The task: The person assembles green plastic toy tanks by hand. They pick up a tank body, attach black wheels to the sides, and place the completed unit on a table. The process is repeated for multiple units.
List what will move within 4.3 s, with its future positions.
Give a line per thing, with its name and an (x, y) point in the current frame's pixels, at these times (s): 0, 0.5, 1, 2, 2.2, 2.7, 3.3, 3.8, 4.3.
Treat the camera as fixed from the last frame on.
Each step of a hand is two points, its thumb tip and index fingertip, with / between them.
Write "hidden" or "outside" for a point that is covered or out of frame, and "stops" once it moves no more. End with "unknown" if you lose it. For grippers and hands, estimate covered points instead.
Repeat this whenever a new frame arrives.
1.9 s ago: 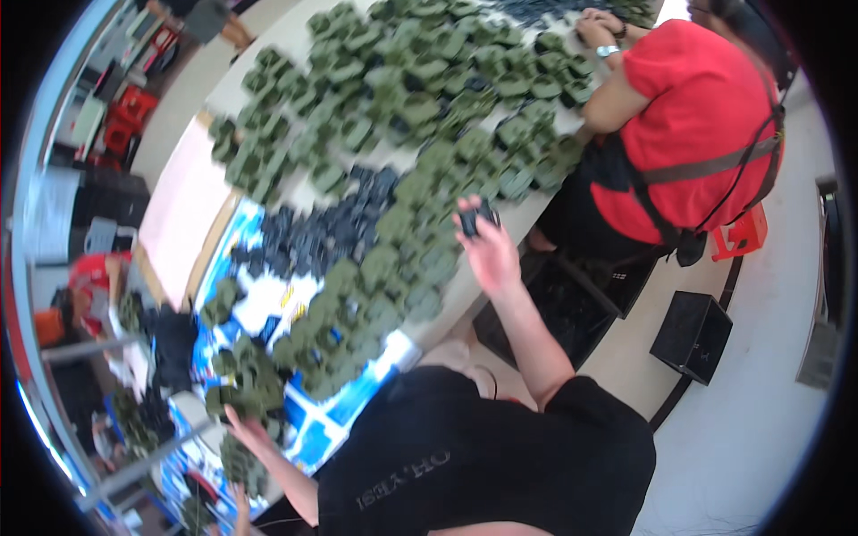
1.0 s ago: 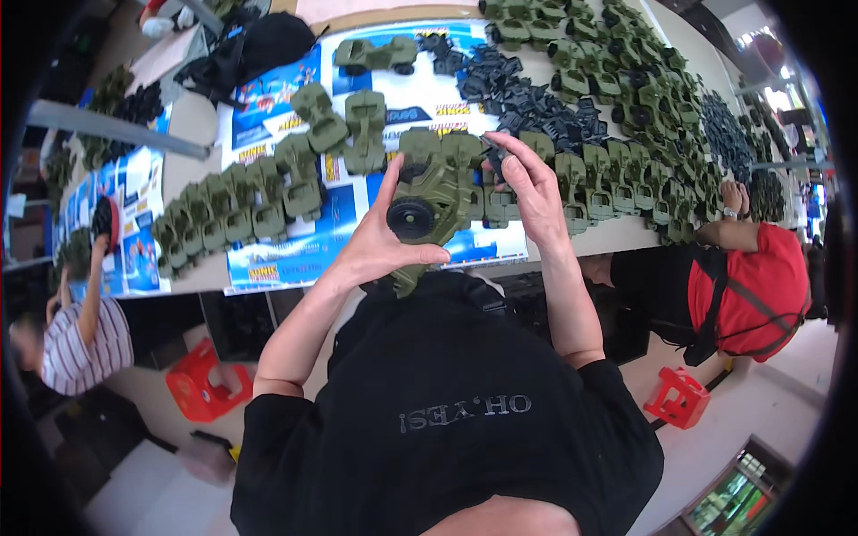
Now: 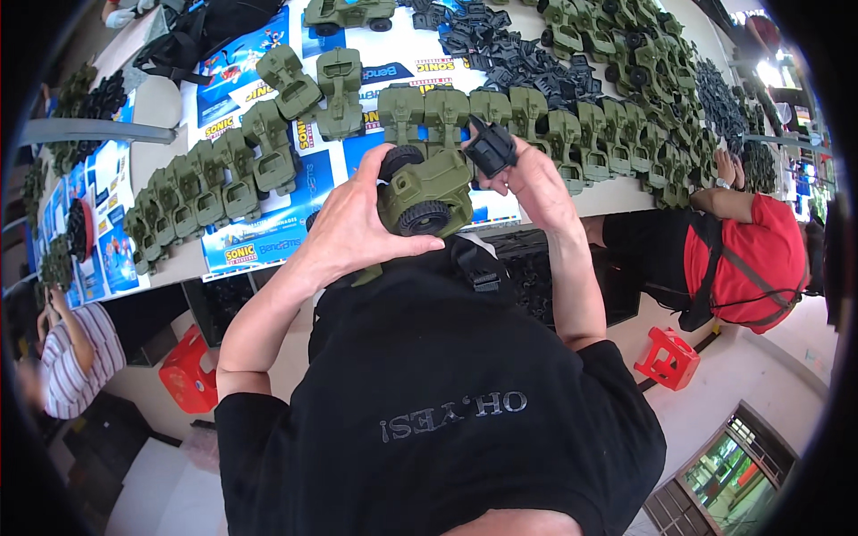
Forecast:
green toy vehicle with black wheels: (424, 194) (435, 191) (431, 183) (400, 116) (429, 100) (411, 139) (370, 130) (370, 197) (380, 255)
black plastic grille piece: (491, 149) (474, 157) (490, 147) (491, 82) (486, 109) (467, 209) (484, 97) (469, 153) (413, 189)
left hand: (436, 243)/(393, 143) (453, 237)/(408, 147) (449, 232)/(406, 136) (349, 121)/(372, 118) (402, 185)/(396, 167) (372, 137)/(424, 148) (367, 128)/(381, 108) (370, 232)/(370, 193) (387, 308)/(382, 189)
right hand: (525, 146)/(475, 130) (490, 166)/(468, 137) (526, 141)/(481, 122) (499, 93)/(479, 71) (528, 84)/(496, 75) (440, 231)/(465, 168) (494, 107)/(487, 74) (462, 172)/(464, 125) (421, 207)/(402, 169)

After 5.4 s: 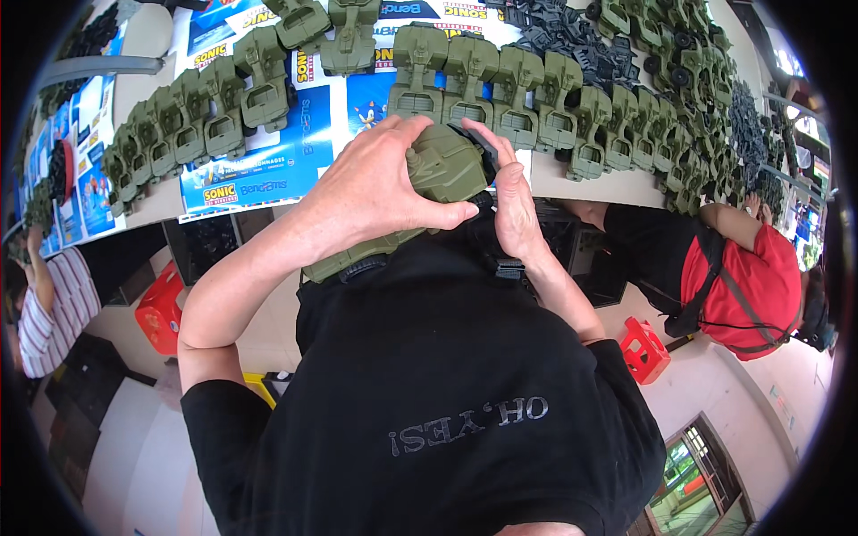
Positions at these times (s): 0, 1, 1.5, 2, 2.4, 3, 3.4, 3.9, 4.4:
green toy vehicle with black wheels: (413, 194) (415, 212) (425, 235) (412, 257) (403, 241) (416, 243) (412, 245) (404, 197) (377, 154)
black plastic grille piece: (483, 154) (492, 184) (499, 225) (482, 260) (472, 245) (482, 234) (469, 234) (445, 153) (401, 101)
left hand: (471, 219)/(433, 129) (481, 254)/(461, 154) (475, 289)/(485, 180) (436, 301)/(454, 199) (415, 297)/(421, 188) (429, 300)/(427, 183) (409, 299)/(420, 180) (381, 225)/(403, 123) (360, 118)/(402, 91)
right hand: (518, 166)/(467, 124) (498, 122)/(464, 149) (493, 149)/(430, 167) (479, 195)/(425, 188) (459, 178)/(412, 194) (471, 152)/(411, 191) (454, 145)/(402, 174) (468, 84)/(404, 106) (509, 35)/(403, 43)

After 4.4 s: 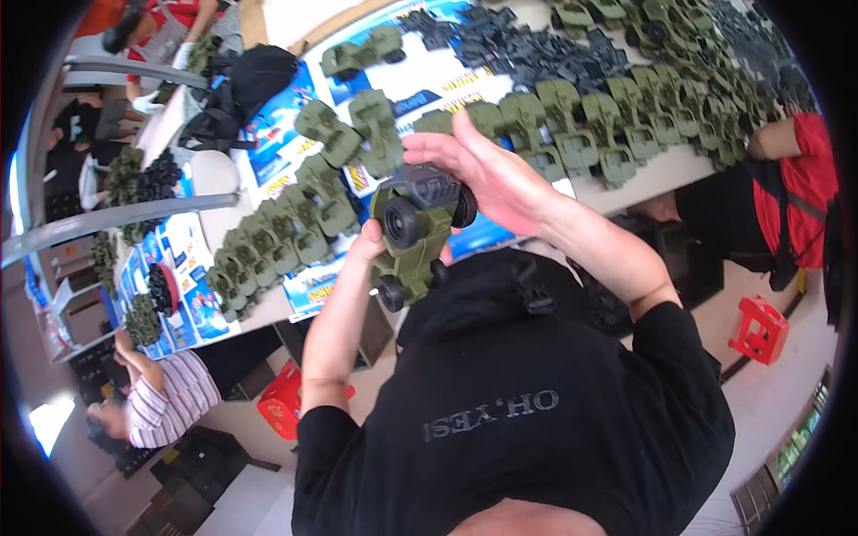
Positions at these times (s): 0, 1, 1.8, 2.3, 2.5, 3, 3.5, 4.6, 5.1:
green toy vehicle with black wheels: (416, 234) (378, 130) outside outside outside hidden hidden hidden hidden
green toy vehicle with black wheels: (362, 54) (362, 54) (362, 54) (362, 54) (362, 54) (368, 44) (457, 160) (422, 238) (436, 229)
black plastic grille piece: hidden hidden hidden hidden hidden hidden hidden (440, 54) (467, 122)
left hand: (398, 211)/(433, 176) (363, 113)/(395, 116) (745, 164)/(767, 132) (776, 255)/(809, 194) (602, 323)/(652, 242) (355, 292)/(345, 270) (464, 197)/(426, 122) (443, 255)/(398, 196) (465, 256)/(414, 186)
right hand: (465, 110)/(407, 146) (423, 217)/(429, 155) outside outside outside (397, 48)/(389, 13) (510, 181)/(457, 121) (448, 53)/(439, 40) (476, 119)/(465, 107)

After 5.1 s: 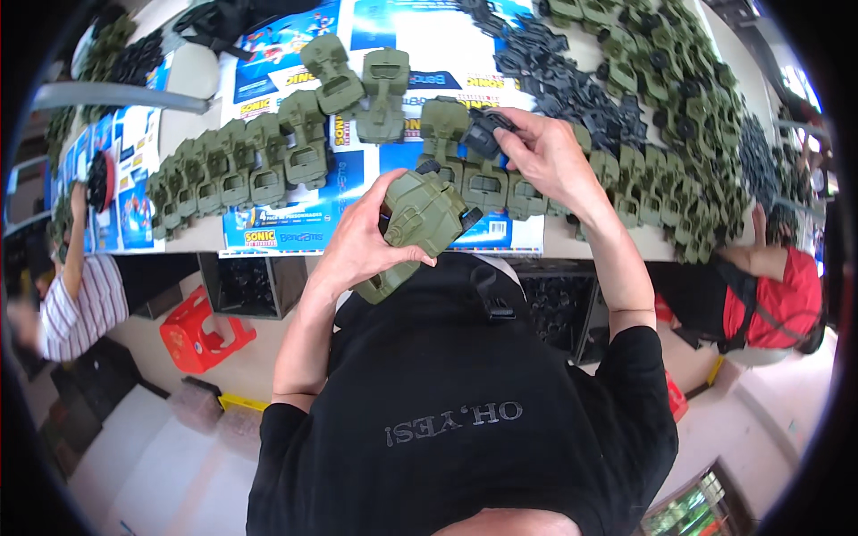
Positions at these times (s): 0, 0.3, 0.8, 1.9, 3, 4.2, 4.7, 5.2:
green toy vehicle with black wheels: (416, 225) (425, 227) (410, 256) (424, 273) (430, 321) (559, 125) (630, 49) (618, 64)
black plastic grille piece: (488, 133) (485, 185) (472, 193) (493, 237) (473, 316) hidden hidden hidden
left hand: (435, 263)/(408, 172) (438, 266)/(421, 173) (434, 286)/(431, 198) (449, 315)/(446, 229) (426, 359)/(446, 269) (572, 106)/(534, 90) (471, 165)/(463, 155) (459, 184)/(459, 182)
right hand: (499, 134)/(492, 116) (490, 203)/(485, 151) (485, 222)/(461, 176) (478, 168)/(484, 211) (448, 260)/(419, 268) (555, 178)/(606, 143) (627, 57)/(652, 58) (643, 102)/(643, 105)

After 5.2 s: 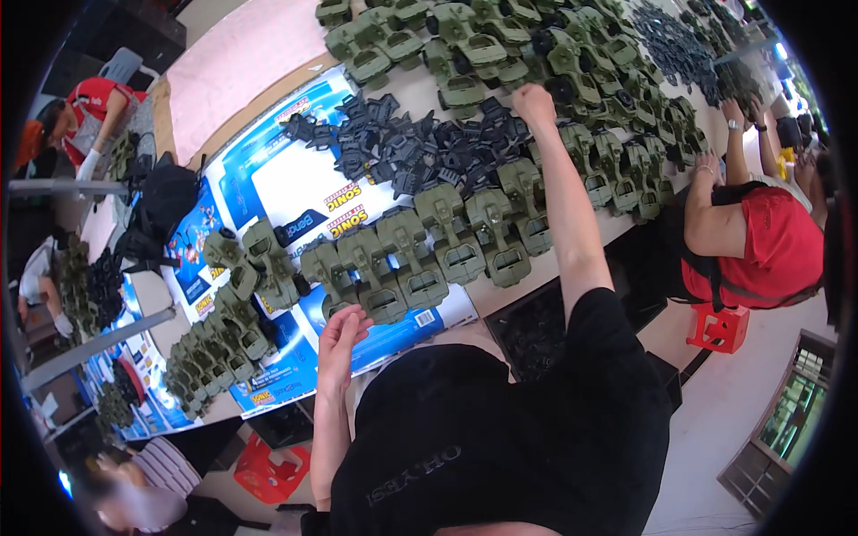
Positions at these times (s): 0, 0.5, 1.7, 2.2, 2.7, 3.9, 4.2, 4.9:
green toy vehicle with black wheels: (271, 265) (270, 257) (293, 316) (341, 340) (321, 369) (354, 390) (343, 391) (340, 389)
black plastic grille piece: hidden (514, 104) (354, 310) (373, 321) (395, 334) (380, 353) (341, 375) (366, 342)
left hand: (355, 315)/(361, 307) (279, 250)/(249, 247) (259, 311)/(243, 298) (334, 351)/(341, 311) (346, 395)/(307, 328) (375, 422)/(350, 349) (357, 416)/(348, 348) (361, 404)/(350, 347)
right hand: (514, 90)/(517, 91) (513, 99)/(521, 97) (341, 303)/(338, 277) (365, 307)/(360, 298) (386, 307)/(370, 310) (357, 317)/(375, 321) (352, 383)/(328, 346) (362, 329)/(351, 321)

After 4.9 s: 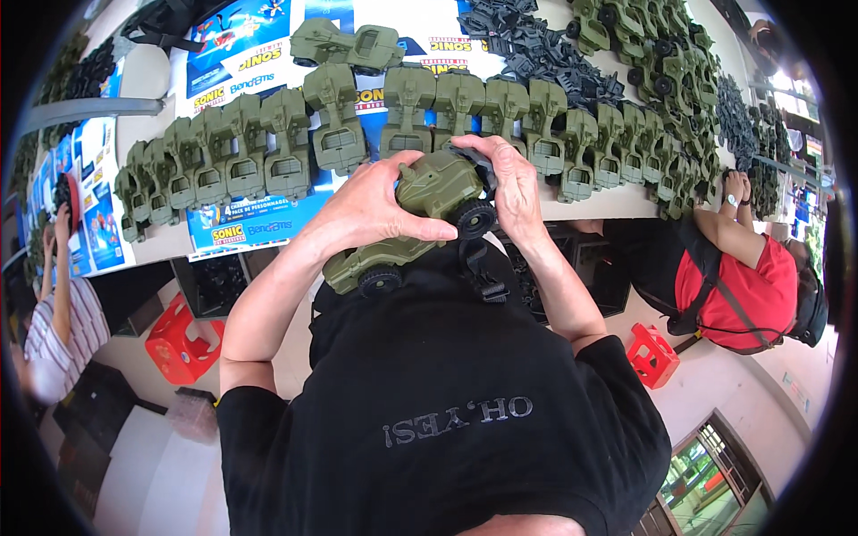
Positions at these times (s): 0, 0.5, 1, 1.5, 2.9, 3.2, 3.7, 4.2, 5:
green toy vehicle with black wheels: (413, 217) (412, 227) (410, 228) (415, 247) (446, 168) (491, 132) (532, 99) (715, 148) (695, 131)
black plastic grille piece: (481, 167) (486, 176) (481, 180) (461, 227) (486, 152) (523, 91) hidden hidden hidden
left hand: (452, 239)/(432, 176) (460, 239)/(432, 187) (455, 247)/(432, 190) (433, 293)/(430, 214) (459, 221)/(448, 120) (525, 167)/(476, 67) (553, 81)/(499, 52) (556, 120)/(544, 89) (327, 58)/(348, 26)
right hand: (506, 143)/(459, 143) (494, 143)/(456, 153) (485, 150)/(457, 157) (470, 178)/(448, 198) (494, 84)/(453, 85) (551, 162)/(562, 137) (507, 167)/(562, 118) (701, 152)/(720, 161) (688, 139)/(699, 135)

